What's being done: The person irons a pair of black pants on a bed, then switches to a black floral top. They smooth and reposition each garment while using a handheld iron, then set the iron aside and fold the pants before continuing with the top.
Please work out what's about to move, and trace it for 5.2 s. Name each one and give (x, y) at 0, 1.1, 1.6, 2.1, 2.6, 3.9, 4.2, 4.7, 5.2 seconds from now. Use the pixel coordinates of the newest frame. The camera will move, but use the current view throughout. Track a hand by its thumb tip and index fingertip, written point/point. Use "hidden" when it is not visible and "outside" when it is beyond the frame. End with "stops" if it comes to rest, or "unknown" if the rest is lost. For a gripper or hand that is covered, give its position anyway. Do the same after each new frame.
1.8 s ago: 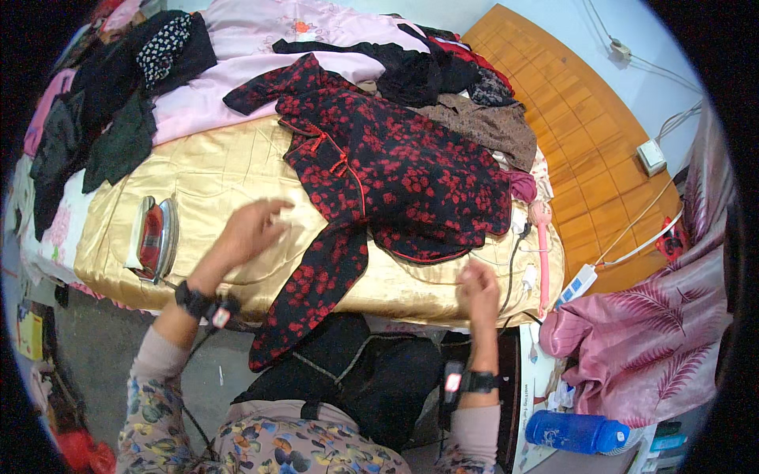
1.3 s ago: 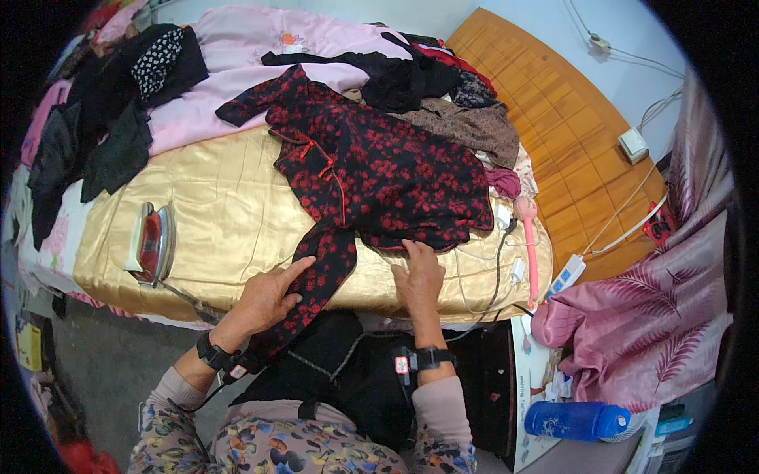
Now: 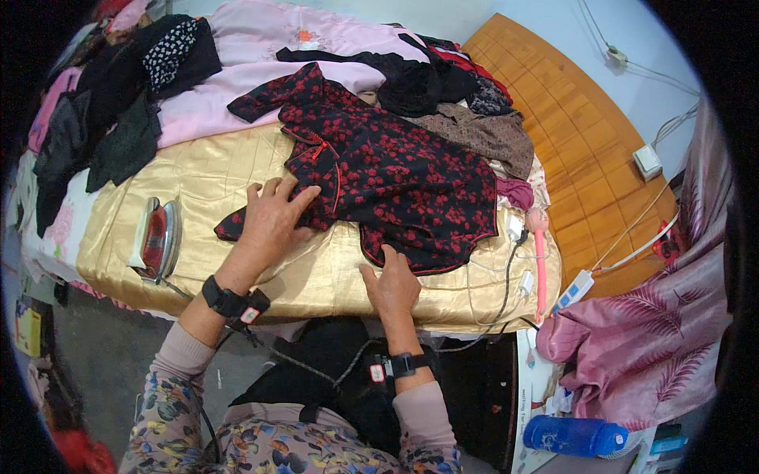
black top with red flowers: (391, 178) (408, 195) (368, 192) (389, 212) (434, 278) (629, 230) (364, 224) (363, 230) (357, 231)
left hand: (301, 226)/(316, 184) (329, 177)/(344, 142) (424, 350)/(452, 333) (281, 224)/(300, 182) (315, 234)/(321, 227) outside (262, 71)/(264, 68) (295, 299)/(302, 267) (257, 291)/(270, 281)
right hand: (368, 267)/(384, 247) (401, 255)/(400, 256) (367, 307)/(378, 283) (480, 309)/(461, 275) (561, 376)/(563, 347) (683, 336)/(696, 323) (308, 334)/(313, 305) (418, 310)/(427, 299) (460, 300)/(478, 298)

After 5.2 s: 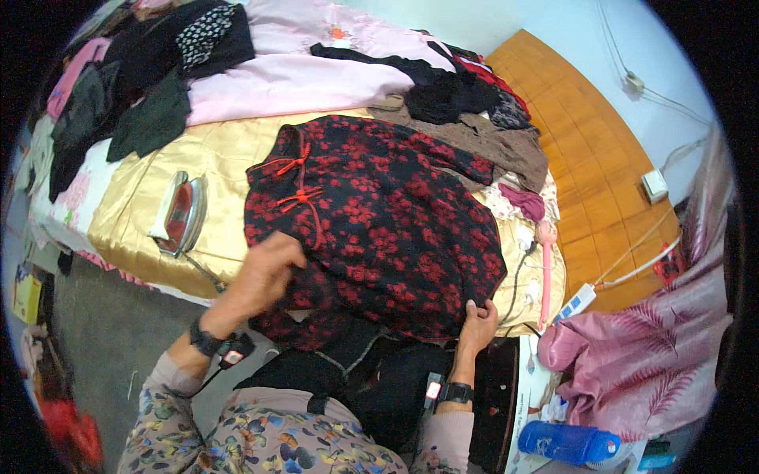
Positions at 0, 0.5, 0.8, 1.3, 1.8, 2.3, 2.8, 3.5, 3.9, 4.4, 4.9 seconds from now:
black top with red flowers: (379, 225) (383, 233) (387, 233) (382, 227) (377, 224) (373, 225) (382, 225) (401, 209) (387, 231) (400, 223) (392, 221)
left hand: (281, 273)/(295, 264) (303, 231)/(311, 211) (331, 217)/(336, 194) (324, 219)/(330, 198) (324, 222)/(331, 200) (326, 220)/(331, 198) (367, 122)/(367, 110) (359, 71)/(350, 68) (363, 112)/(366, 95) (337, 171)/(341, 152) (321, 210)/(329, 189)
right hand: (469, 302)/(485, 302) (456, 302)/(461, 301) (486, 287)/(490, 287) (486, 225)/(495, 224) (486, 217)/(488, 212) (504, 202)/(507, 195) (495, 219)/(512, 205) (524, 178)/(532, 177) (402, 222)/(411, 192) (499, 267)/(507, 257) (480, 246)/(486, 252)

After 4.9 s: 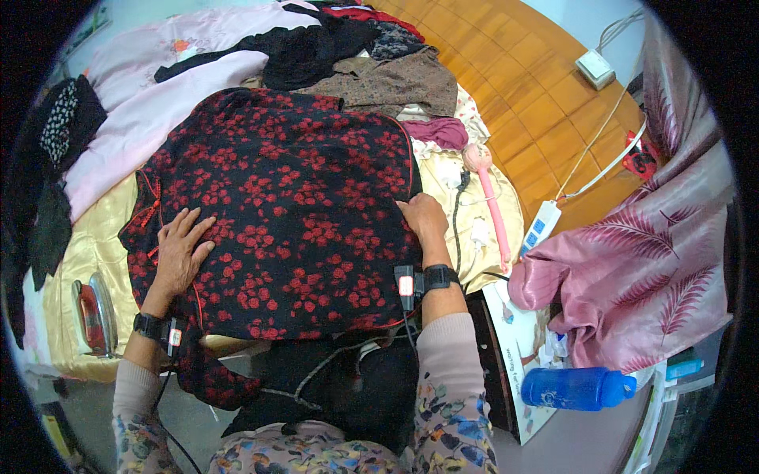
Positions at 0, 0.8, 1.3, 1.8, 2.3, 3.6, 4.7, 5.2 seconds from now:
black top with red flowers: (285, 219) (282, 217) (286, 215) (280, 204) (285, 201) (247, 207) (231, 210) (231, 211)
left hand: (208, 244)/(208, 218) (167, 180)/(161, 164) (186, 142)/(173, 129) (163, 111)/(156, 101) (226, 205)/(234, 173) (218, 367)/(201, 350) (162, 272)/(148, 242) (158, 256)/(144, 232)
right hand: (400, 203)/(411, 206) (416, 191)/(437, 190) (401, 152)/(426, 162) (389, 109)/(404, 99) (326, 238)/(331, 201) (377, 270)/(382, 246) (236, 365)/(224, 354) (224, 314)/(206, 297)

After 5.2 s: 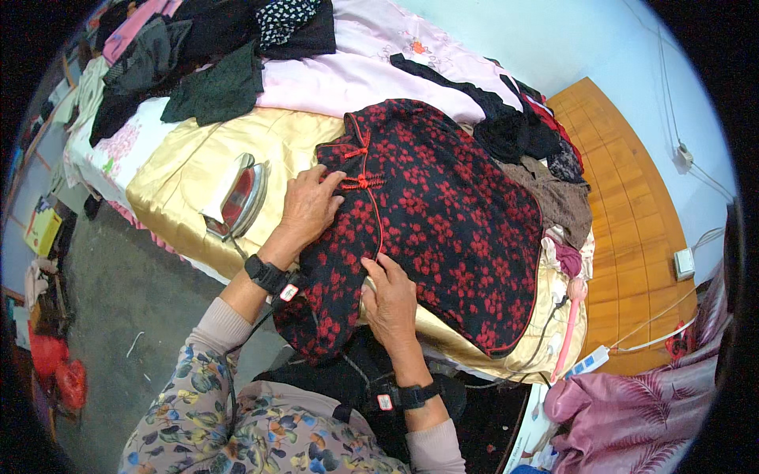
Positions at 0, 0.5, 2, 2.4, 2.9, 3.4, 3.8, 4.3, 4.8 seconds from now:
red and white iron: (236, 199) (236, 199) (241, 202) (331, 213) (362, 231) (366, 231) (369, 228) (357, 226) (354, 243)
left hand: (337, 202)/(342, 175) (362, 239)/(368, 212) (238, 190)/(249, 156) (327, 206)/(354, 167) (372, 226)/(392, 199) (376, 227)/(393, 200) (385, 220)/(397, 195) (372, 218)/(389, 194) (356, 246)/(395, 226)
right hand: (371, 287)/(369, 265) (367, 296)/(358, 271) (393, 305)/(398, 284) stops

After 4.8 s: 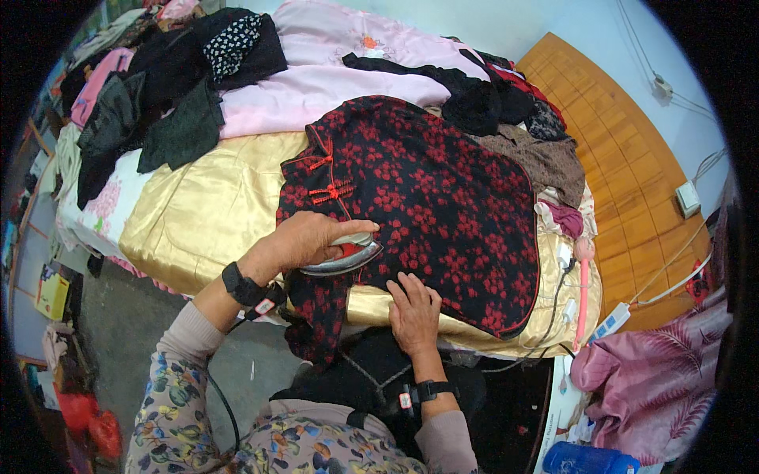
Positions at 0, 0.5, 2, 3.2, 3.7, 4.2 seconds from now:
red and white iron: (339, 250) (338, 250) (327, 245) (323, 242) (304, 256) (294, 198)
left hand: (338, 253)/(373, 225) (342, 246)/(364, 209) (299, 171)/(293, 141) (314, 231)/(321, 200) (312, 251)/(329, 208) (299, 183)/(304, 148)

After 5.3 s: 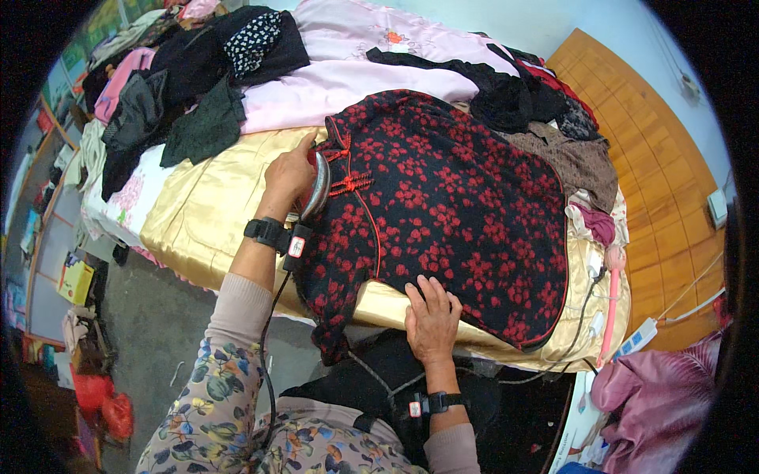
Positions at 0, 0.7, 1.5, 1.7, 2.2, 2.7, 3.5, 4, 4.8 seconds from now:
red and white iron: (308, 184) (297, 201) (279, 233) (276, 217) (325, 163) (332, 169) (328, 173) (296, 199) (369, 216)
left hand: (307, 168)/(310, 133) (296, 186)/(300, 148) (284, 221)/(288, 174) (273, 211)/(273, 154) (322, 158)/(339, 125) (337, 160)/(352, 136) (331, 165)/(346, 138) (292, 193)/(304, 156) (372, 207)/(396, 176)

